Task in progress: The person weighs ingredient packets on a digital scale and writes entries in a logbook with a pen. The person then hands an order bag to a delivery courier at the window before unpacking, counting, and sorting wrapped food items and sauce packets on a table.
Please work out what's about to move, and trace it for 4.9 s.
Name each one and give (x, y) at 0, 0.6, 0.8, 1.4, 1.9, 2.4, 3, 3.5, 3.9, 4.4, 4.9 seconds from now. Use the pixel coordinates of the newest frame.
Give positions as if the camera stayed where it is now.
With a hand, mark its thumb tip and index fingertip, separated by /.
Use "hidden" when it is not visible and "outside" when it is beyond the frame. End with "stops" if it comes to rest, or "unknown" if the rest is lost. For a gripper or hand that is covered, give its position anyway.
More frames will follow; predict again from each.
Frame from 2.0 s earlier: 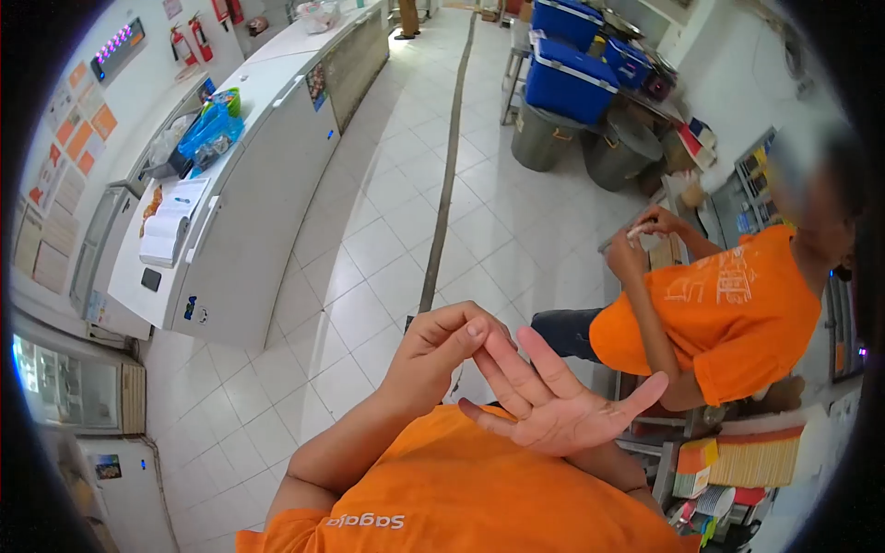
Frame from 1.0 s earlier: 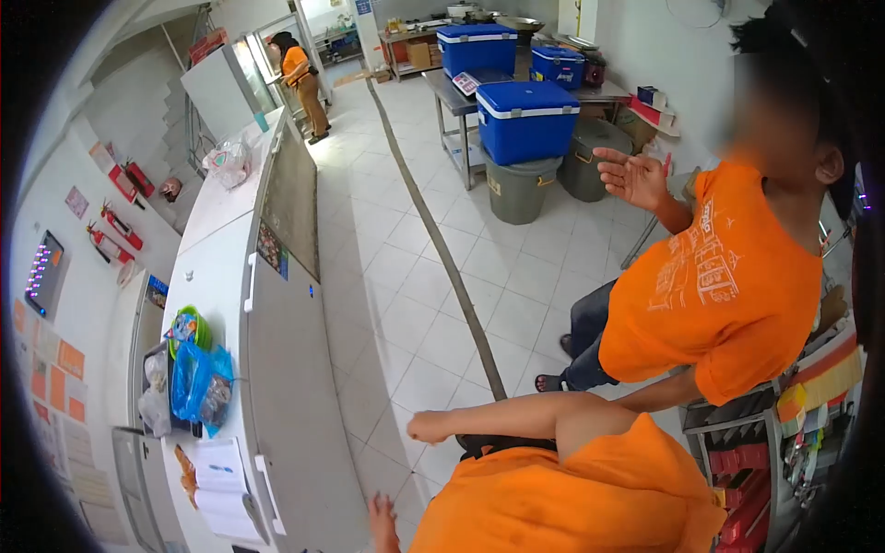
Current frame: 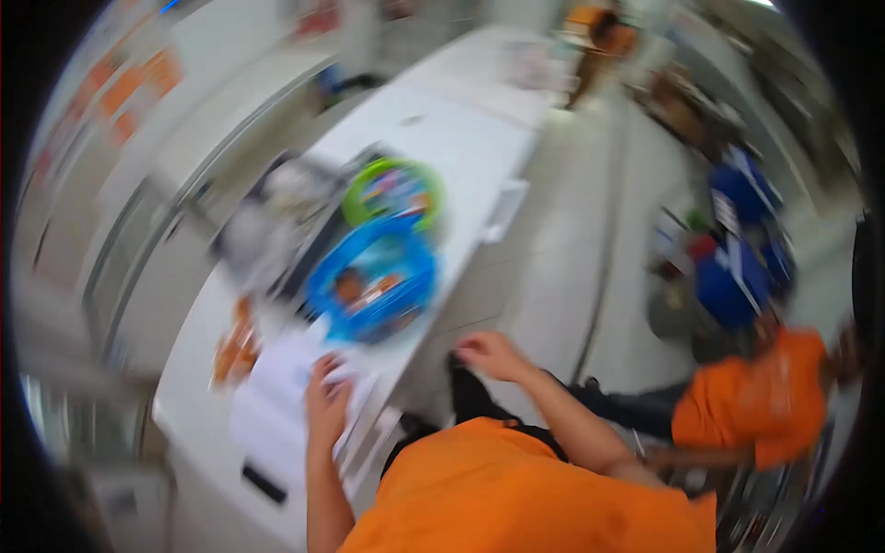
blue plastic bag: (373, 279) (399, 271) (399, 257) (386, 285) (401, 279) (401, 279) (401, 279) (401, 279) (401, 279) (401, 279) (412, 292)
bunch of orange sauce packet strips: (362, 288) (395, 279) (385, 267) (387, 283) (112, 311) (153, 335) (282, 245) (255, 496) (249, 451) (244, 460) outside
left hand: (346, 383)/(334, 358) (363, 328)/(345, 298) (364, 323)/(350, 299) (396, 297)/(355, 275) (63, 280)/(78, 268) (128, 335)/(119, 311) (342, 225)/(298, 214) (126, 525)/(129, 496) (178, 464)/(156, 393) unknown
right hand: (461, 354)/(457, 348) (382, 307)/(374, 300) (404, 288)/(396, 286) (400, 260)/(401, 258) (384, 284)/(385, 281) (398, 252)/(396, 246) (140, 81)/(142, 106) (397, 297)/(389, 281) (360, 218)/(342, 205) (277, 217)/(241, 200) (443, 305)/(427, 300)

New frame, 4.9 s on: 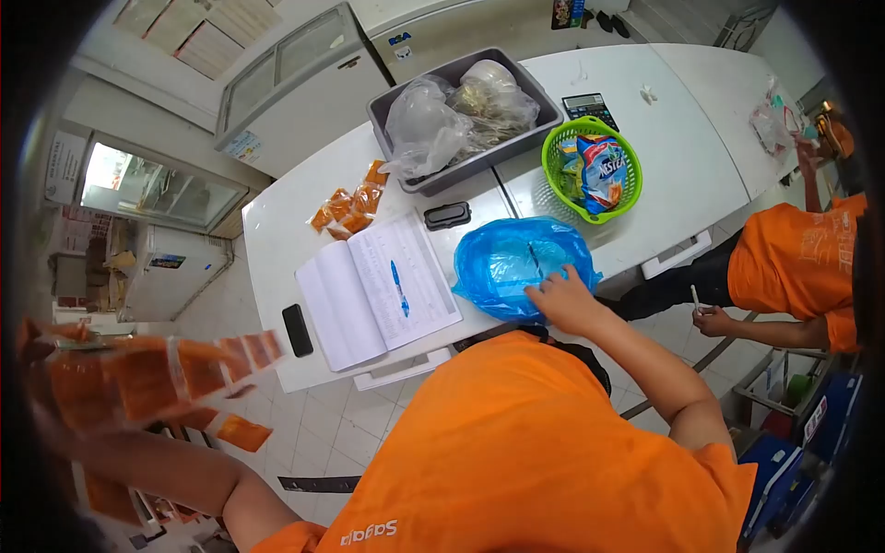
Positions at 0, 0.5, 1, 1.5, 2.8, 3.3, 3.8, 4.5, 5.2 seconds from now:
blue plastic bag: (524, 268) (532, 282) (542, 295) (548, 324) (601, 320) (700, 373) (709, 392) (694, 409) (648, 389)
bunch of orange sauce packet strips: (138, 380) (147, 219) (233, 171) (311, 213) stops
white label sticker: hidden (540, 323) (540, 323) (540, 323) (540, 323) (540, 323) (629, 388) (628, 420) (591, 418)
right hand: (542, 304)/(532, 287) (588, 243)/(568, 215) (596, 285)/(588, 261) (594, 316)/(592, 292) (652, 391)/(671, 353) (710, 420)/(718, 413) (692, 424)/(702, 416) (676, 446)/(676, 442) (619, 437)/(611, 421)

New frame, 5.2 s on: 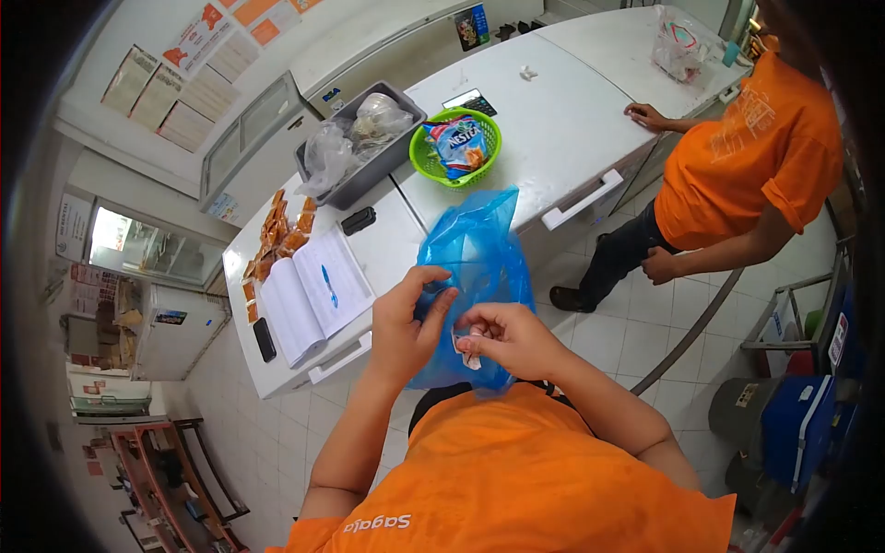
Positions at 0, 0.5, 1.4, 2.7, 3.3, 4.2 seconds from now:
blue plastic bag: (474, 283) (355, 252) (319, 224) (344, 207) (397, 211) (376, 211)
white label sticker: (470, 350) (415, 308) hidden (538, 117) (495, 114) hidden
left hand: (452, 290)/(443, 278) (345, 271)/(347, 262) (322, 274)/(309, 216) (320, 225)/(295, 207) (412, 224)/(380, 211) (361, 249)/(332, 194)
right hand: (462, 342)/(457, 330) (368, 312)/(380, 300) (328, 267)/(337, 261) (542, 124)/(544, 121) (431, 256)/(426, 251) (433, 213)/(434, 206)

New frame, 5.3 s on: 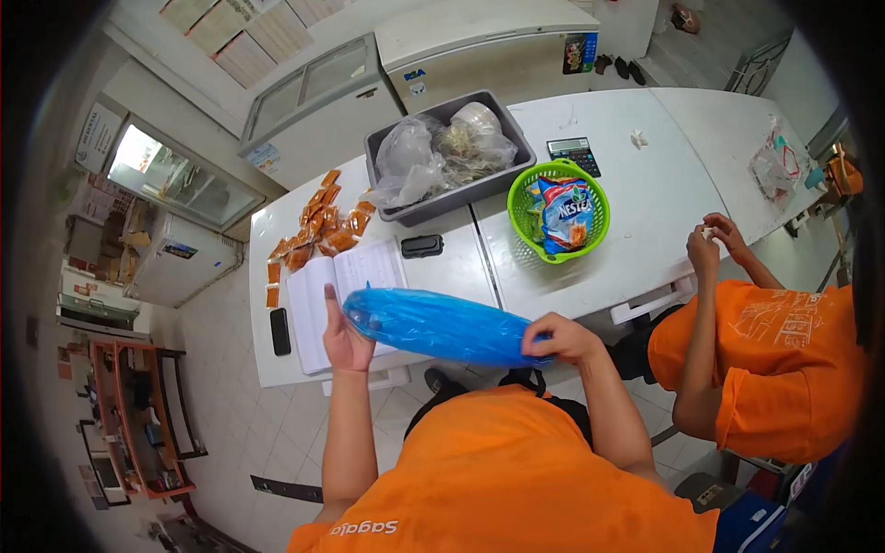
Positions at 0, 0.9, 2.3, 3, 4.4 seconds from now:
blue plastic bag: (442, 326) (424, 290) stops
bunch of orange sauce packet strips: (304, 231) (299, 233) (233, 152) (442, 267) (455, 282)
strip of orange sauce packets: (346, 229) (346, 229) (346, 229) (346, 229) (464, 192)
left hand: (334, 303)/(344, 284) (309, 238)/(295, 229) (108, 102)/(120, 79) (343, 249)/(347, 232) (372, 263)/(378, 261)
right hand: (531, 351)/(516, 340) (444, 319)/(447, 288) (216, 244)/(237, 149) (458, 290)/(456, 266) (424, 153)/(411, 140)

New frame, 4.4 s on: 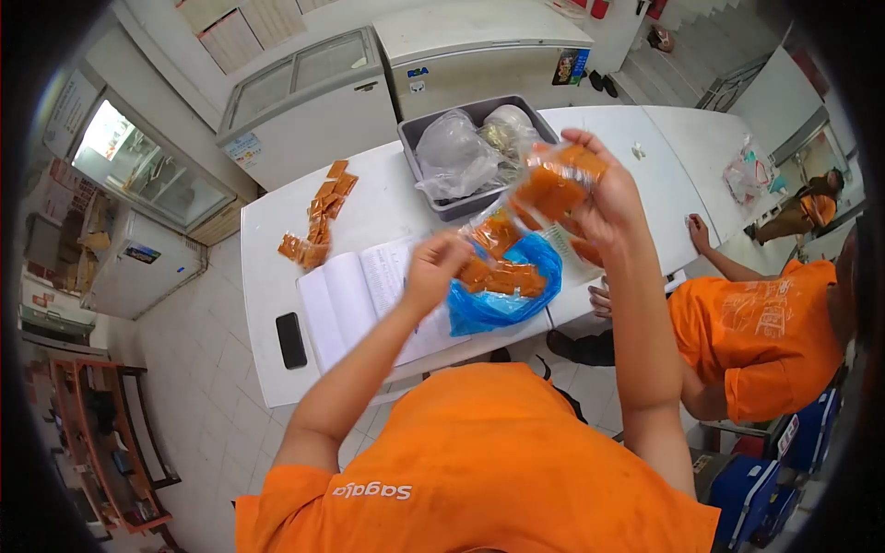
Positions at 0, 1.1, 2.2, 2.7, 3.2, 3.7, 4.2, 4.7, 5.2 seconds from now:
blue plastic bag: (505, 288) (505, 288) (502, 282) (501, 279) (503, 284) (502, 285) (522, 255) stops
bunch of orange sauce packet strips: (501, 278) (501, 278) (506, 284) (498, 271) (502, 273) (516, 257) stops
strip of orange sauce packets: (546, 187) (539, 223) (519, 275) (506, 262) (515, 269) hidden hidden hidden hidden
blue pen: (410, 305) (410, 305) (410, 305) (410, 305) (410, 305) (410, 305) (410, 305) (410, 304) (472, 327)
left hand: (465, 252)/(470, 249) (259, 224)/(259, 228) (491, 294)/(487, 273) (333, 219)/(294, 201) (313, 200)/(318, 184) (476, 295)/(484, 269) (496, 285)/(483, 244) (297, 322)/(289, 330) (261, 351)/(254, 367)
right hand: (578, 146)/(561, 131) (565, 204)/(572, 190) (534, 272)/(538, 275) (512, 274)/(539, 256) (530, 281)/(543, 266) (544, 279)/(553, 266) (581, 226)/(582, 204) (408, 303)/(416, 291) (444, 307)/(445, 314)

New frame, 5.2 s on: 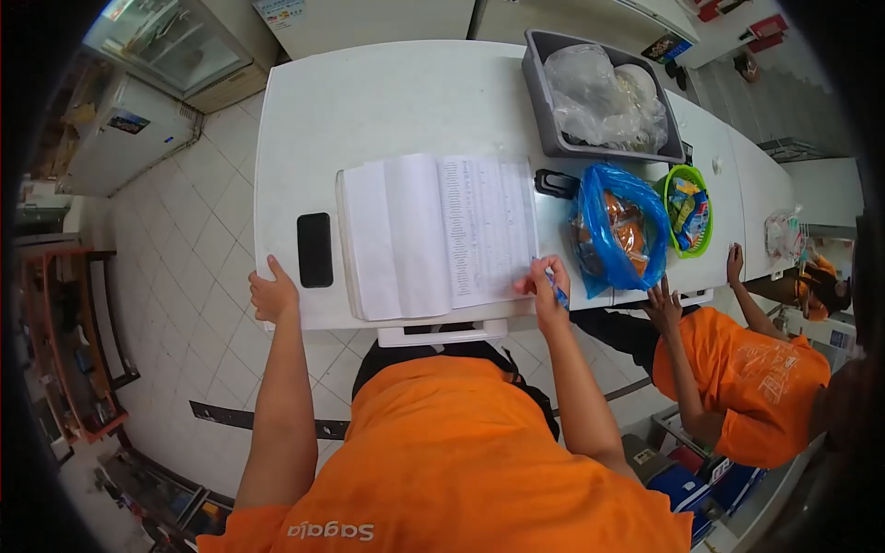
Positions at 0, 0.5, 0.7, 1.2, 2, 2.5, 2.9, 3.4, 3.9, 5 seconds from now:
blue pen: (555, 286) (536, 292) (494, 319) (419, 325) (535, 186) (533, 179) (529, 179) (528, 185) (500, 209) hidden
clear plastic bag of white items: (585, 94) (585, 94) (585, 94) (585, 94) (585, 94) (585, 94) (585, 94) (585, 94) (582, 88) (583, 217)
left hand: (270, 257)/(255, 275) (272, 256)/(255, 276) (273, 254)/(254, 276) (272, 256)/(255, 276) (272, 256)/(257, 277) (271, 256)/(258, 277) (273, 256)/(256, 276) (271, 257)/(255, 278) (272, 259)/(259, 280) (594, 247)/(597, 198)
right hand: (540, 259)/(533, 265) (522, 281)/(530, 273) (489, 316)/(489, 299) (414, 326)/(412, 312) (515, 171)/(512, 171) (511, 169)/(516, 171) (511, 170)/(516, 172) (513, 175)/(518, 176) (609, 118)/(630, 107) (634, 237)/(637, 211)

